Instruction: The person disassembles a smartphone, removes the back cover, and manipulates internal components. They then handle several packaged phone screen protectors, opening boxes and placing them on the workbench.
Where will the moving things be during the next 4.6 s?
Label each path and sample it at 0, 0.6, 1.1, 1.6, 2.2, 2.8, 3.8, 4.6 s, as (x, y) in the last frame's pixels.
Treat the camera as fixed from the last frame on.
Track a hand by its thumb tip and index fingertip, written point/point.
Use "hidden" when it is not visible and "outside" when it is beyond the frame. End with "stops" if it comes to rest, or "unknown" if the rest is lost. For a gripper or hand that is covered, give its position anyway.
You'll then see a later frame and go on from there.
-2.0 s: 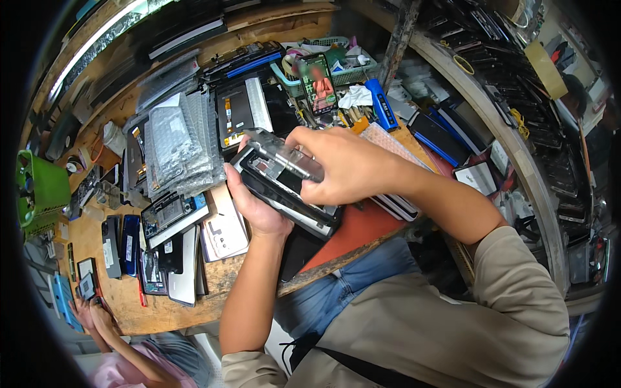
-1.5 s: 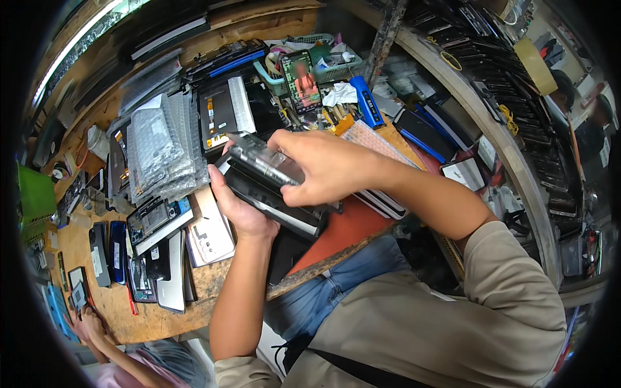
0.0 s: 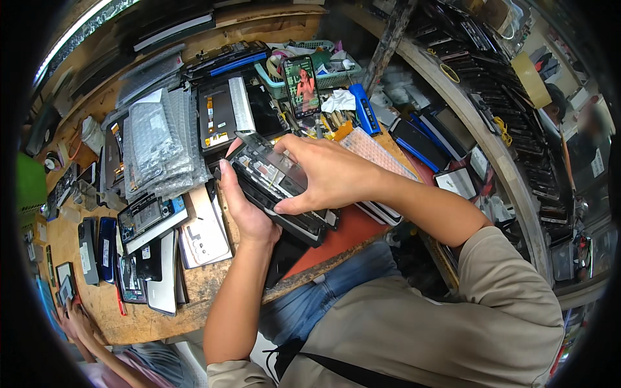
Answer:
stack of phone screens and frames: (277, 186) (283, 190) (294, 183) (289, 185) (267, 178) (260, 182) (273, 177) hidden
left hand: (217, 163)/(244, 138) (213, 161)/(248, 138) (219, 157)/(258, 136) (205, 164)/(252, 132) (205, 165)/(246, 135) (207, 168)/(234, 139) (197, 171)/(242, 125) (259, 179)/(285, 139)
right hand: (282, 210)/(281, 149) (293, 197)/(282, 148) (305, 178)/(287, 148) (296, 170)/(285, 146) (256, 185)/(273, 136) (259, 205)/(272, 168) (312, 198)/(295, 183) (332, 4)/outside

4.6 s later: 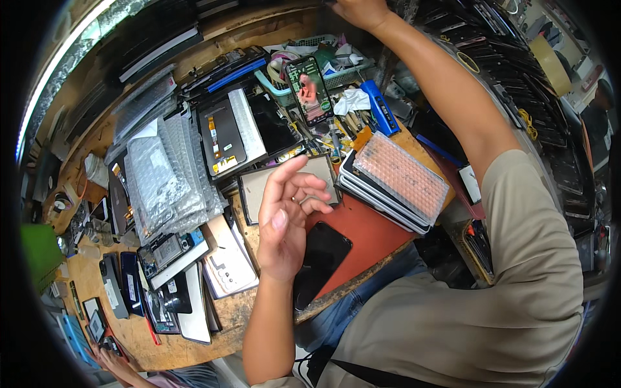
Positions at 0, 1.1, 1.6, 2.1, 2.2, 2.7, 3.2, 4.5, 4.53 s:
left hand: (279, 216)/(300, 157) (294, 206)/(309, 171) (311, 186)/(321, 161) (313, 182)/(322, 162) (313, 183)/(321, 161) (308, 189)/(315, 166) (303, 192)/(310, 168) (219, 231)/(164, 211) (218, 233)/(164, 212)
right hand: outside outside outside outside outside outside outside (131, 160)/(144, 154) (131, 160)/(143, 156)

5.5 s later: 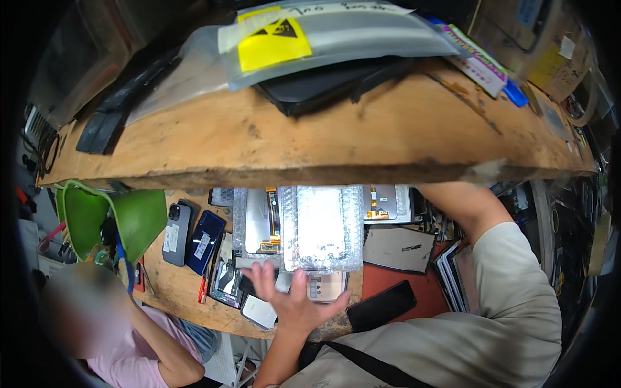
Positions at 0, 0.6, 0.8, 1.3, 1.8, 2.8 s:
left hand: (341, 288)/(298, 270) (245, 153)/(242, 146) (244, 147)/(242, 141) (241, 135)/(239, 129) (251, 117)/(248, 109) (279, 123)/(267, 94)
right hand: (320, 167)/(305, 127) (334, 152)/(325, 124) (348, 154)/(342, 130) (350, 151)/(348, 139) (410, 148)/(415, 149) (388, 129)/(386, 109)

